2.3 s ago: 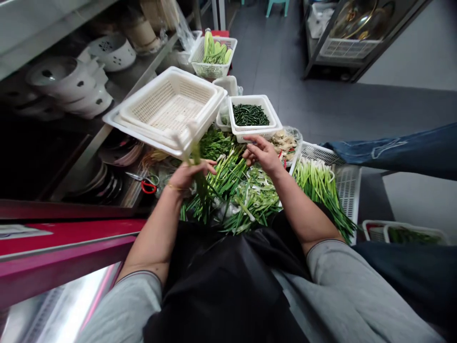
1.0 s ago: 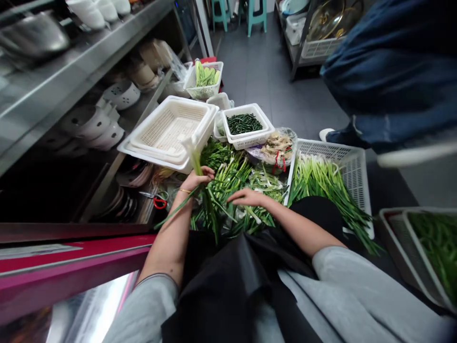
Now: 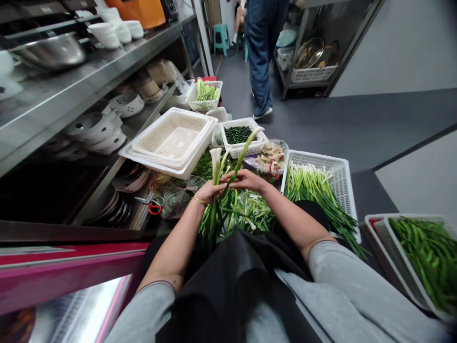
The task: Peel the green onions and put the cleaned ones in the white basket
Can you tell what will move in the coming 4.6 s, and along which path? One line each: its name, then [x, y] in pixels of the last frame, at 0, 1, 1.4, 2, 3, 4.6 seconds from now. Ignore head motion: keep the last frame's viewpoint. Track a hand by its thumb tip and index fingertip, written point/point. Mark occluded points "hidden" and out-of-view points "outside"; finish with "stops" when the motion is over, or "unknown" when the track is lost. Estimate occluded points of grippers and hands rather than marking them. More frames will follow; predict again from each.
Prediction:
bunch of green onions: [215, 191] [218, 187] [207, 184] [206, 185] [211, 185] [187, 194]
left hand: [229, 185]/[230, 184] [229, 186]/[225, 188] [219, 183]/[215, 185] [218, 185]/[216, 187] [222, 188]/[222, 188] [200, 191]/[201, 192]
right hand: [229, 186]/[223, 180] [242, 170]/[244, 172] [256, 173]/[258, 176] [242, 176]/[244, 179] [225, 165]/[227, 166] [226, 212]/[229, 214]

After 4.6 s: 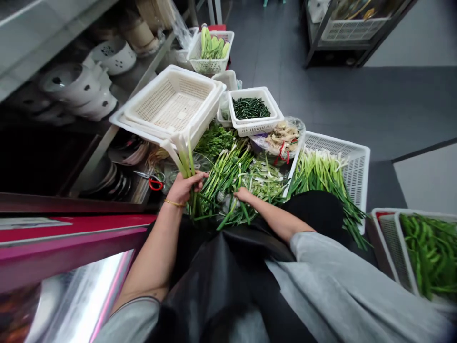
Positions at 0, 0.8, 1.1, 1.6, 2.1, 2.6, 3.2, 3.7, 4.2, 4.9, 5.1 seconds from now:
bunch of green onions: [189, 176] [224, 181] [223, 182] [215, 181] [226, 180] [191, 174] [183, 173] [196, 172] [198, 173] [215, 182] [223, 184]
left hand: [205, 174]/[206, 175] [237, 187]/[234, 183] [236, 184]/[238, 183] [227, 182]/[230, 184] [239, 180]/[237, 182] [202, 171]/[204, 171] [192, 168]/[191, 173] [205, 169]/[204, 170] [208, 168]/[209, 169] [227, 177]/[226, 180] [234, 176]/[230, 178]
right hand: [231, 197]/[233, 199] [244, 162]/[243, 165] [240, 170]/[247, 176] [291, 147]/[292, 160] [238, 156]/[245, 160] unknown

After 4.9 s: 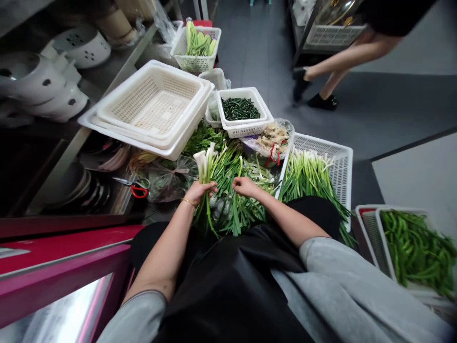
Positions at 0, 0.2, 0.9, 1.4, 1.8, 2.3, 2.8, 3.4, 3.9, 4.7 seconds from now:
bunch of green onions: [206, 189] [215, 190] [195, 189] [212, 186] [208, 180] [215, 182] [217, 182] [200, 176] [214, 179] [211, 183]
left hand: [219, 184]/[217, 185] [226, 181]/[221, 183] [206, 192]/[210, 189] [221, 186]/[222, 184] [217, 181]/[215, 179] [226, 181]/[225, 177] [225, 179]/[226, 179] [218, 173]/[212, 171] [227, 181]/[220, 177] [223, 184]/[219, 179]
right hand: [236, 189]/[233, 189] [219, 200]/[216, 199] [281, 142]/[281, 152] [229, 151]/[231, 155] [303, 126]/[291, 138] [220, 170]/[223, 170] [225, 171]/[230, 175] [276, 173]/[269, 174] [230, 170]/[238, 177] [235, 154]/[239, 159]

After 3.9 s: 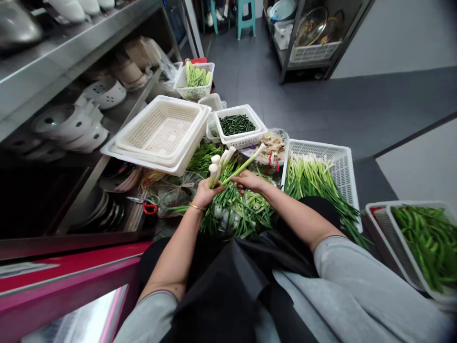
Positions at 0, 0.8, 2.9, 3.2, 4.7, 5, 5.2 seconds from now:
bunch of green onions: [214, 187] [211, 191] [299, 183] [298, 176] hidden hidden hidden
small bunch of green onions: hidden hidden hidden hidden [197, 177] [213, 177] [208, 180]
left hand: [226, 188]/[220, 186] [222, 191]/[219, 187] [211, 189]/[207, 187] [213, 185]/[215, 182] [197, 177]/[201, 181] [216, 180]/[216, 185] [210, 180]/[213, 184]
right hand: [226, 177]/[235, 184] [230, 163]/[234, 167] [290, 184]/[295, 181] [289, 170]/[292, 170] unknown

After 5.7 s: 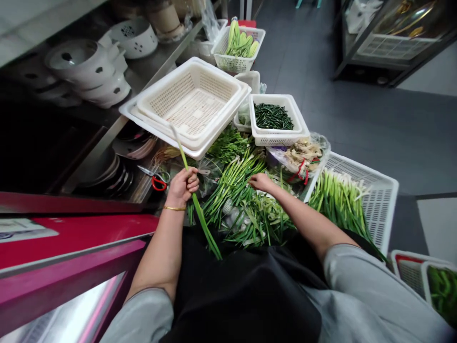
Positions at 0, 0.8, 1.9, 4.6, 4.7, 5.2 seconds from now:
small bunch of green onions: [193, 191] [227, 188] [190, 166] [222, 208] [222, 212] [239, 210]
left hand: [194, 168]/[195, 172] [232, 188]/[231, 184] [192, 175]/[192, 173] [219, 214]/[233, 203] [223, 214]/[236, 203] [248, 206]/[253, 203]
right hand: [250, 184]/[249, 186] [247, 194]/[248, 191] [340, 210]/[344, 216] [300, 181]/[306, 185] [286, 185]/[294, 187] [270, 191]/[267, 191]

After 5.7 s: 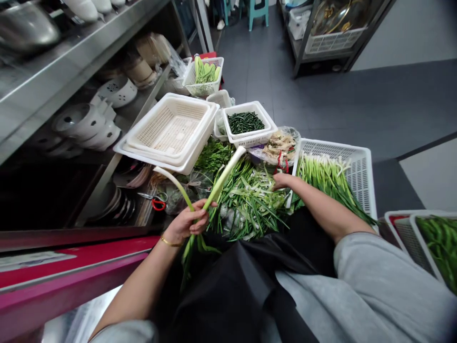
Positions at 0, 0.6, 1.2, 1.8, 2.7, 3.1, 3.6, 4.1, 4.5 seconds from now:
small bunch of green onions: [202, 210] [193, 200] [181, 188] [207, 190] [189, 205] [214, 199] [195, 198] [207, 194] [179, 203]
left hand: [206, 213]/[216, 208] [198, 186]/[202, 181] [190, 181]/[194, 181] [218, 185]/[219, 187] [196, 200]/[203, 203] [224, 202]/[220, 201] [211, 191]/[211, 191] [222, 186]/[220, 187] [199, 197]/[202, 193]
right hand: [261, 176]/[265, 172] [268, 166]/[274, 168] [218, 185]/[221, 186] [225, 192]/[226, 196] [290, 148]/[286, 159] [229, 178]/[236, 184] [260, 182]/[268, 188] [223, 200]/[231, 202] [283, 165]/[294, 172]

